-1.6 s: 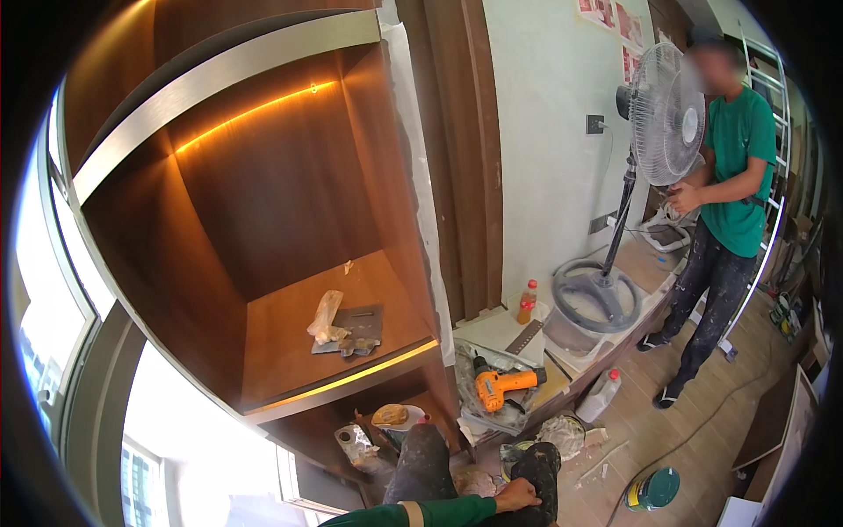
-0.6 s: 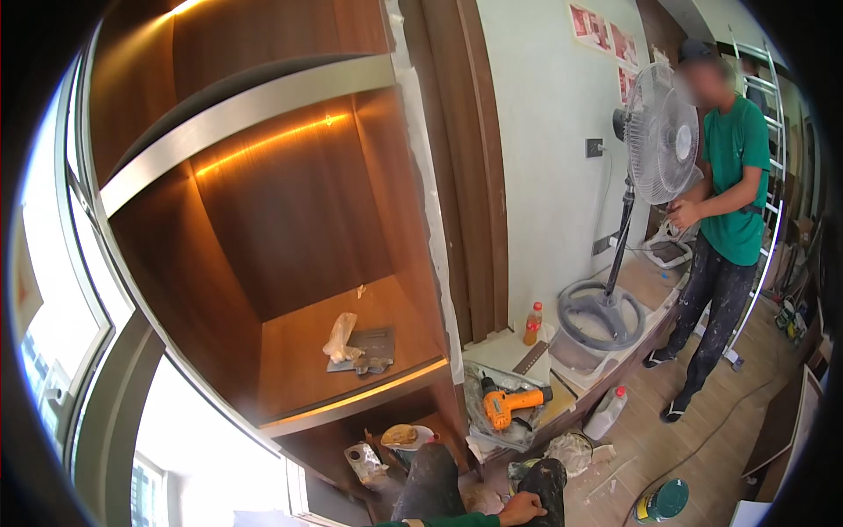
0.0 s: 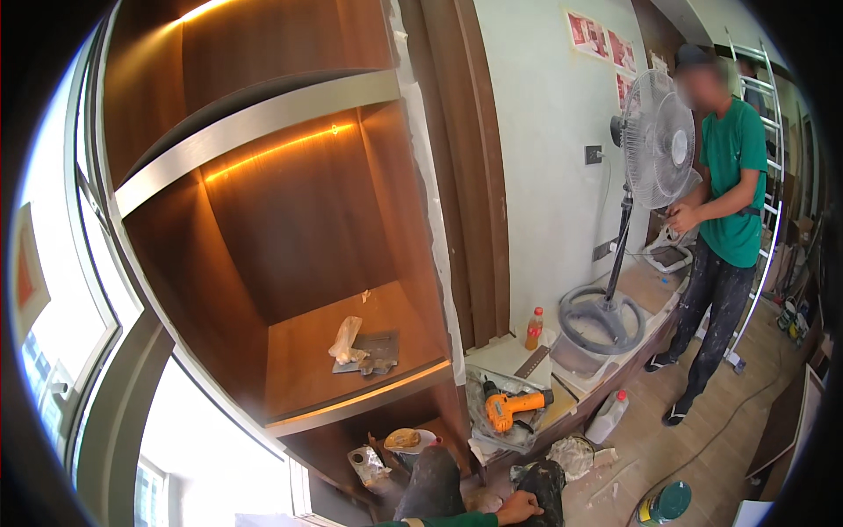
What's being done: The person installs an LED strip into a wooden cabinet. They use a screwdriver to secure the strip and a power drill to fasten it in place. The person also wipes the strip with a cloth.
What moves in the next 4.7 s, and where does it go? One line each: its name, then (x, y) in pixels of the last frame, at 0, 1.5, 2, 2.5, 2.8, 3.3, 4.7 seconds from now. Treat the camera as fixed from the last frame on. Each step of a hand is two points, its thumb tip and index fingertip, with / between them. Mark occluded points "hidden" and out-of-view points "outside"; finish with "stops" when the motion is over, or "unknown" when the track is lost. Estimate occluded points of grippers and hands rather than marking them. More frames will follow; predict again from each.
narrow metal scraper: hidden (646, 469) (598, 438) (458, 332) (372, 242) (327, 169) (317, 158)
yellow and black screwdriver: hidden hidden (590, 485) (480, 417) hidden hidden hidden
left hand: (541, 510)/(534, 509) (518, 201)/(485, 147) (336, 108)/(332, 108) (463, 366)/(471, 364) (376, 259)/(395, 258) (323, 173)/(332, 179) (318, 154)/(320, 164)
right hand: outside (657, 484)/(633, 493) (615, 454)/(598, 463) (491, 376)/(474, 378) (457, 396)/(439, 394) (493, 519)/outside (550, 461)/(544, 449)

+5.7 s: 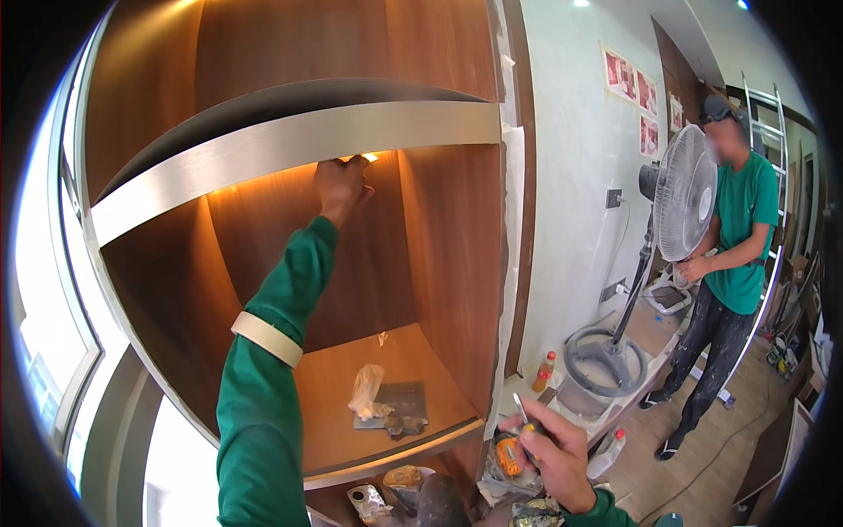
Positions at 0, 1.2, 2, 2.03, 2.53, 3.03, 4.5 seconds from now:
narrow metal scraper: (356, 162) (353, 175) (366, 181) (367, 181) (373, 175) stops
yellow and black screwdriver: (529, 428) (458, 338) (457, 345) (457, 345) (457, 348) (437, 284) hidden
left hand: (365, 155)/(366, 172) (359, 178)/(350, 177) (381, 184)/(358, 174) stops
right hand: (527, 431)/(519, 401) (451, 343)/(444, 318) (451, 354)/(443, 325) (451, 355)/(442, 325) (452, 359)/(442, 329) (431, 290)/(425, 271) (386, 152)/(385, 153)

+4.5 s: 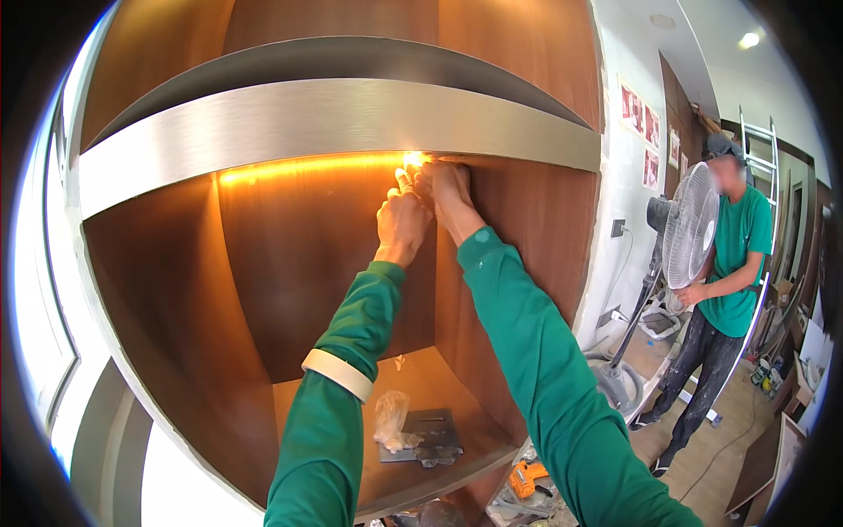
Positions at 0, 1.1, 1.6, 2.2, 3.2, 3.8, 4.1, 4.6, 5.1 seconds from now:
right hand: (422, 162)/(418, 164) (424, 167)/(433, 166) (421, 167)/(431, 166) (423, 167)/(431, 166) (405, 173)/(416, 173) (416, 178)/(416, 196) (407, 174)/(419, 183) (401, 175)/(412, 183) (416, 172)/(415, 182)

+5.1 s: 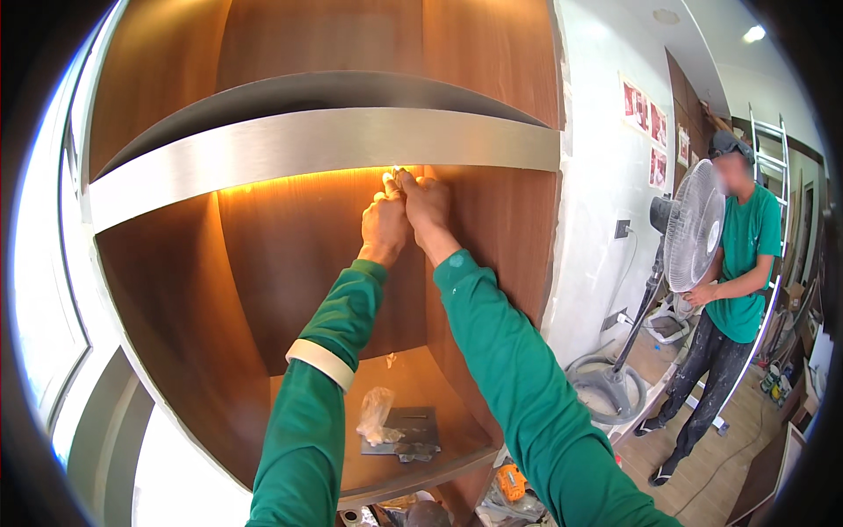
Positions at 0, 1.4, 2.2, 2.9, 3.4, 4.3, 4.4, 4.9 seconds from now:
narrow metal scraper: (390, 186) (389, 185) (381, 185) (376, 185) (373, 184) (371, 182) stops
left hand: (399, 203)/(382, 178) (399, 203)/(385, 179) (392, 202)/(383, 188) (383, 196)/(379, 173) (379, 196)/(378, 172) (375, 193)/(374, 176) (375, 192)/(374, 175) (378, 183)/(371, 174)

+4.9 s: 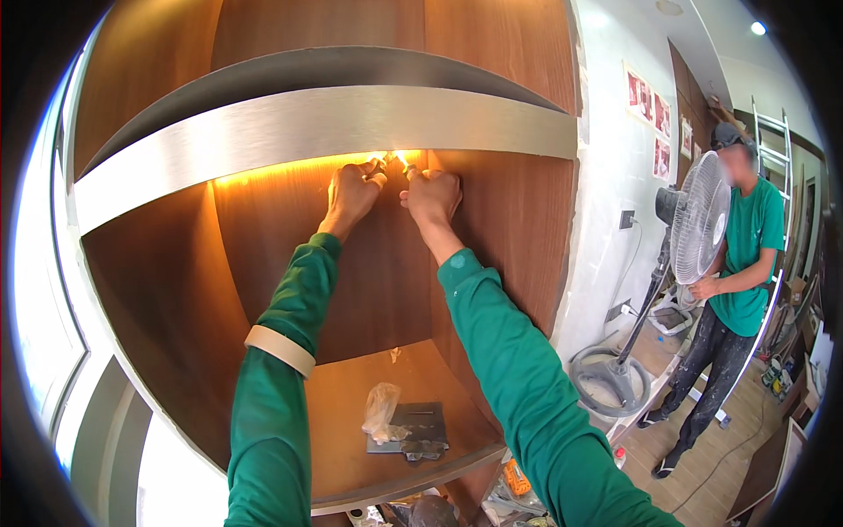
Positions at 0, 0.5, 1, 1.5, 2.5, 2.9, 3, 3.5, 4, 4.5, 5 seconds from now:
yellow and black screwdriver: (411, 170) (412, 166) (418, 170) (417, 169) (412, 166) (418, 162) (415, 162) (412, 162) (413, 159) (419, 159) (442, 311)
right hand: (411, 171)/(414, 187) (411, 170)/(422, 157) (420, 171)/(421, 181) (419, 170)/(421, 178) (417, 166)/(425, 164) (415, 166)/(420, 153) (417, 167)/(421, 157) (417, 175)/(414, 161) (417, 178)/(413, 166) (419, 178)/(415, 164) (450, 312)/(447, 301)

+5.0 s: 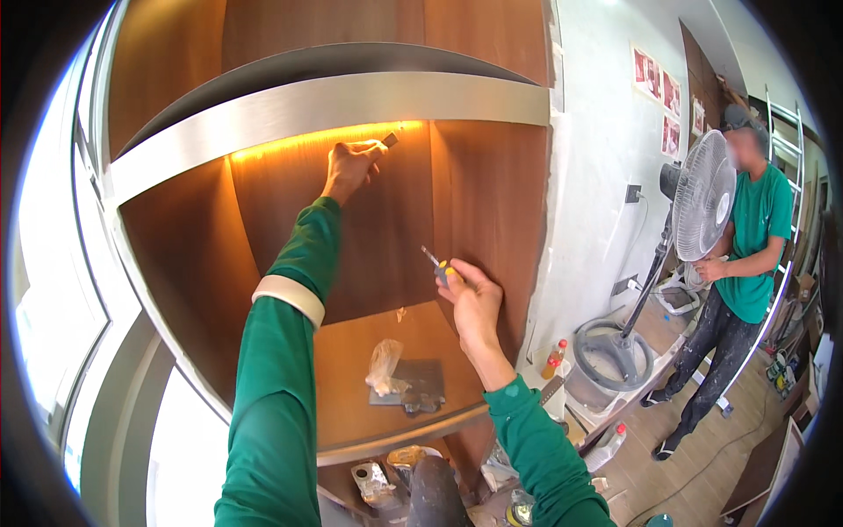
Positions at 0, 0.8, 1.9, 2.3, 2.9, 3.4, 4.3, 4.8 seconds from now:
narrow metal scraper: (377, 150) (348, 416) (319, 410) stops
yellow and black screwdriver: (444, 271) (446, 348) stops
left hand: (383, 149)/(382, 148) (335, 416)/(344, 394) (326, 413)/(321, 407) (328, 416)/(322, 409) stops
right hand: (452, 273)/(450, 263) (444, 347)/(444, 337) (411, 134)/(416, 133) (412, 131)/(417, 132) (410, 134)/(417, 136) (409, 134)/(416, 136) (405, 131)/(409, 138) (411, 131)/(407, 135)

